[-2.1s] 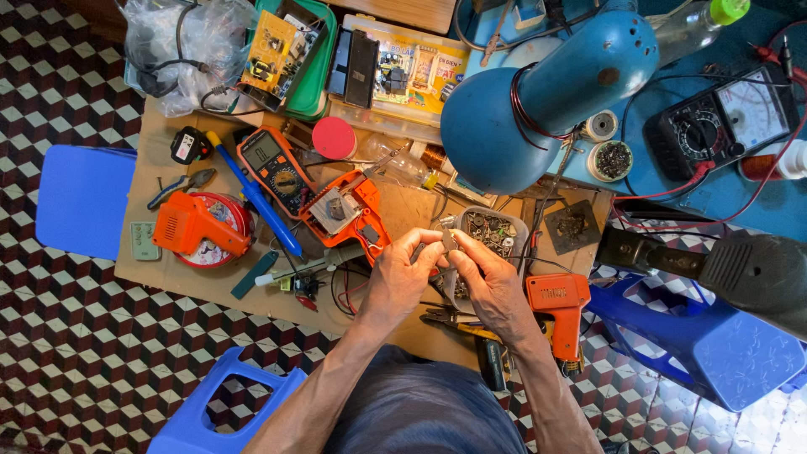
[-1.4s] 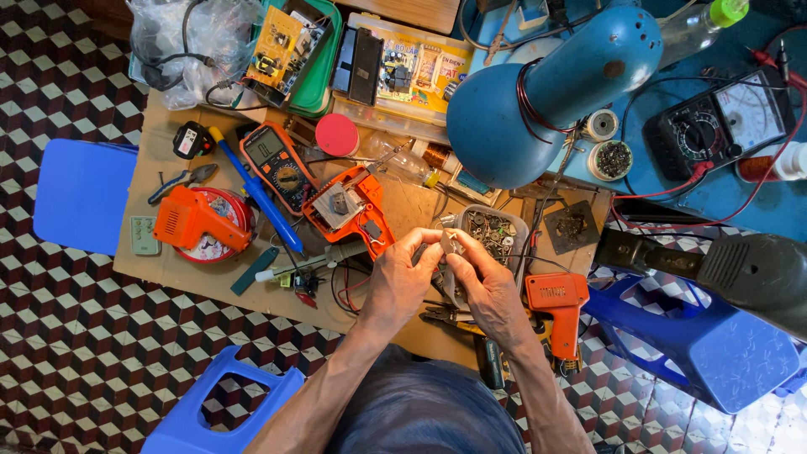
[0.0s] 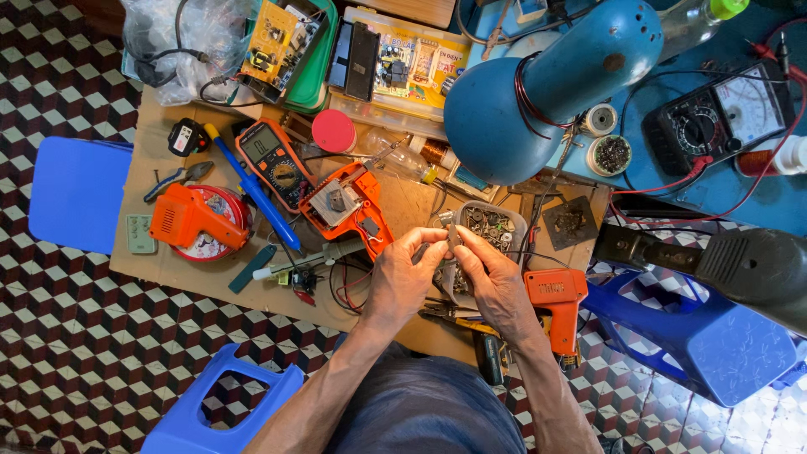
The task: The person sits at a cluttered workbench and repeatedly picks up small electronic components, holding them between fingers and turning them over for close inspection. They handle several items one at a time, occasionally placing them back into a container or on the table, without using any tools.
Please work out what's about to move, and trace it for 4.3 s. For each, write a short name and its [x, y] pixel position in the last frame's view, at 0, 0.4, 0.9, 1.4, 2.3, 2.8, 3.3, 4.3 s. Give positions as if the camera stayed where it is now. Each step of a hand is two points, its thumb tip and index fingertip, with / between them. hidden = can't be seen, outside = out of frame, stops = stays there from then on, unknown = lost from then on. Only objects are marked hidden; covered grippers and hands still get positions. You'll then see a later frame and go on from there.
thin brass strip: [450, 235] [453, 236] [453, 238] [456, 238] [457, 239] [456, 239] [456, 241] [465, 252]
left hand: [443, 243]/[446, 234] [445, 244]/[450, 237] [445, 247]/[453, 240] [444, 247]/[453, 238] [448, 248]/[458, 240] [445, 246]/[456, 241] [446, 249]/[456, 242] [456, 260]/[465, 255]
right hand: [458, 254]/[455, 228] [461, 254]/[456, 228] [464, 258]/[459, 231] [463, 259]/[459, 232] [468, 256]/[465, 231] [466, 258]/[462, 234] [465, 260]/[460, 236] [464, 278]/[455, 269]

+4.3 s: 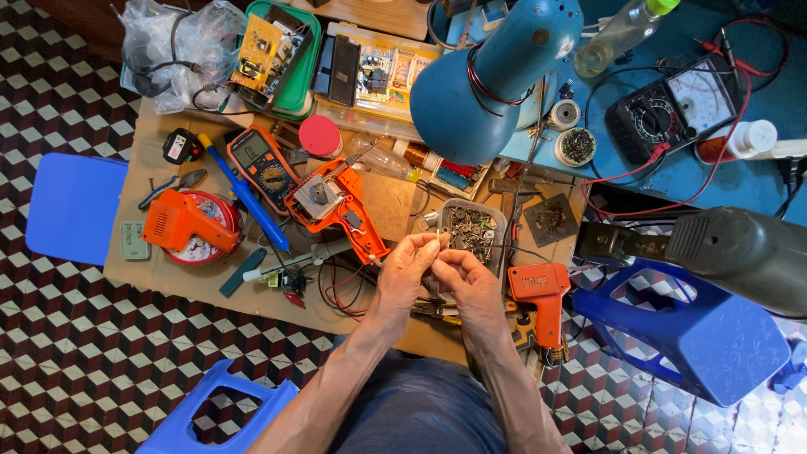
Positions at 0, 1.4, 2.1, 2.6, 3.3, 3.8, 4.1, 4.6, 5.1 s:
small gray metal bracket: hidden [416, 234] [424, 235] hidden hidden hidden [436, 234] stops
left hand: [431, 246]/[440, 243] [407, 240]/[422, 229] [414, 242]/[429, 230] [417, 244]/[431, 233] [416, 244]/[431, 233] [420, 248]/[430, 233] [422, 248]/[431, 230] [417, 248]/[425, 242] [424, 248]/[433, 236]
right hand: [438, 261]/[430, 255] [452, 254]/[451, 253] [448, 256]/[448, 253] [452, 256]/[451, 255] [452, 255]/[452, 255] [449, 256]/[453, 253] [453, 252]/[453, 253] [438, 258]/[444, 251] [444, 248]/[439, 251]

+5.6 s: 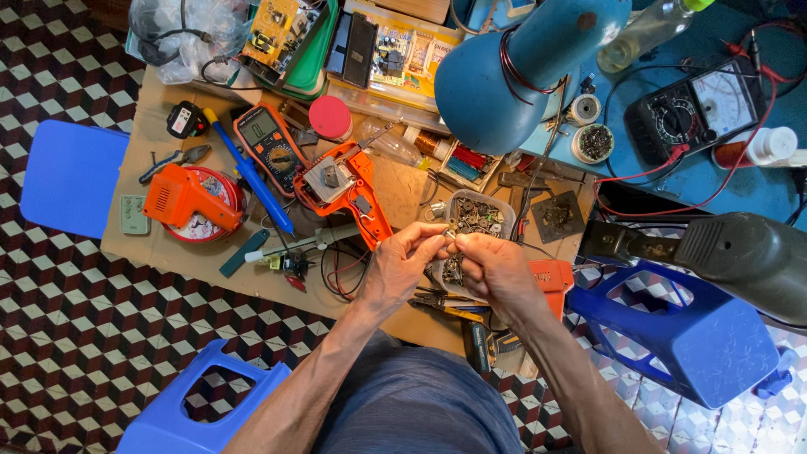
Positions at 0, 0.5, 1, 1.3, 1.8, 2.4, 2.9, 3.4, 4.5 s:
thin brass strip: [453, 236] [451, 235] [456, 234] [455, 237] [460, 241] [461, 244] [465, 247] [464, 244] [436, 272]
small gray metal bracket: [451, 231] [449, 231] [458, 229] [449, 229] [455, 240] [458, 242] [462, 245] [451, 238] [429, 229]
left hand: [437, 240]/[446, 229] [438, 243]/[447, 231] [442, 249]/[450, 233] [437, 244]/[443, 228] [449, 256]/[452, 238] [451, 255]/[453, 239] [455, 262]/[458, 243] [445, 249]/[447, 233] [414, 237]/[418, 218]
right hand: [462, 239]/[450, 254] [456, 248]/[456, 238] [462, 241]/[453, 247] [459, 247]/[461, 242] [468, 251]/[466, 247] [468, 255]/[473, 249] [478, 254]/[473, 255] [474, 256]/[464, 255] [436, 286]/[430, 296]

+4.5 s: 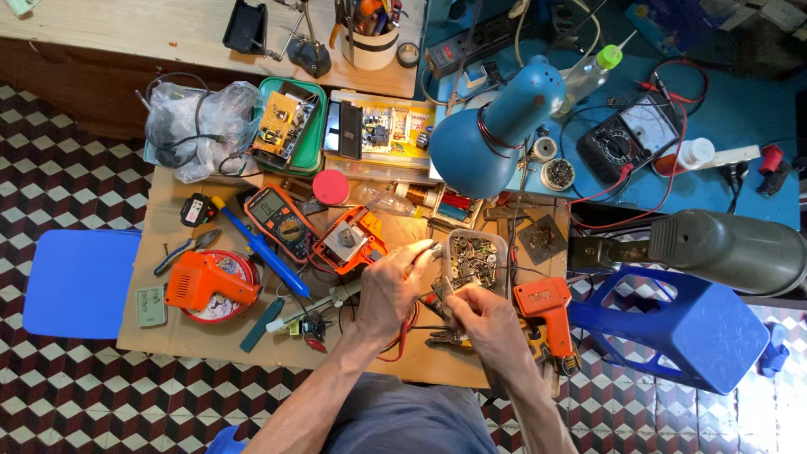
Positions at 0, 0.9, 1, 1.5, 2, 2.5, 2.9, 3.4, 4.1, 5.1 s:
green-handled scraping blade: [487, 295] [487, 295] [487, 295] [477, 291] [456, 252] [448, 248] [454, 246] stops
thin brass strip: [448, 285] [453, 288] [454, 288] [456, 234] [452, 223] [450, 227] [458, 230] stops
small gray metal bracket: [435, 250] [397, 240] stops
left hand: [425, 258]/[425, 243] [450, 280]/[452, 280] [453, 280]/[457, 282] [453, 244]/[459, 238] [449, 230]/[455, 224] [444, 236]/[446, 228] [452, 239]/[457, 232] [452, 237]/[457, 229] [453, 239]/[459, 232] [451, 239]/[461, 236]
right hand: [450, 296]/[446, 307] [454, 293]/[442, 298] [449, 300]/[438, 307] [479, 308]/[478, 290] [470, 255]/[472, 226] [452, 250]/[452, 226] [462, 250]/[461, 229] [461, 254]/[463, 228] stops

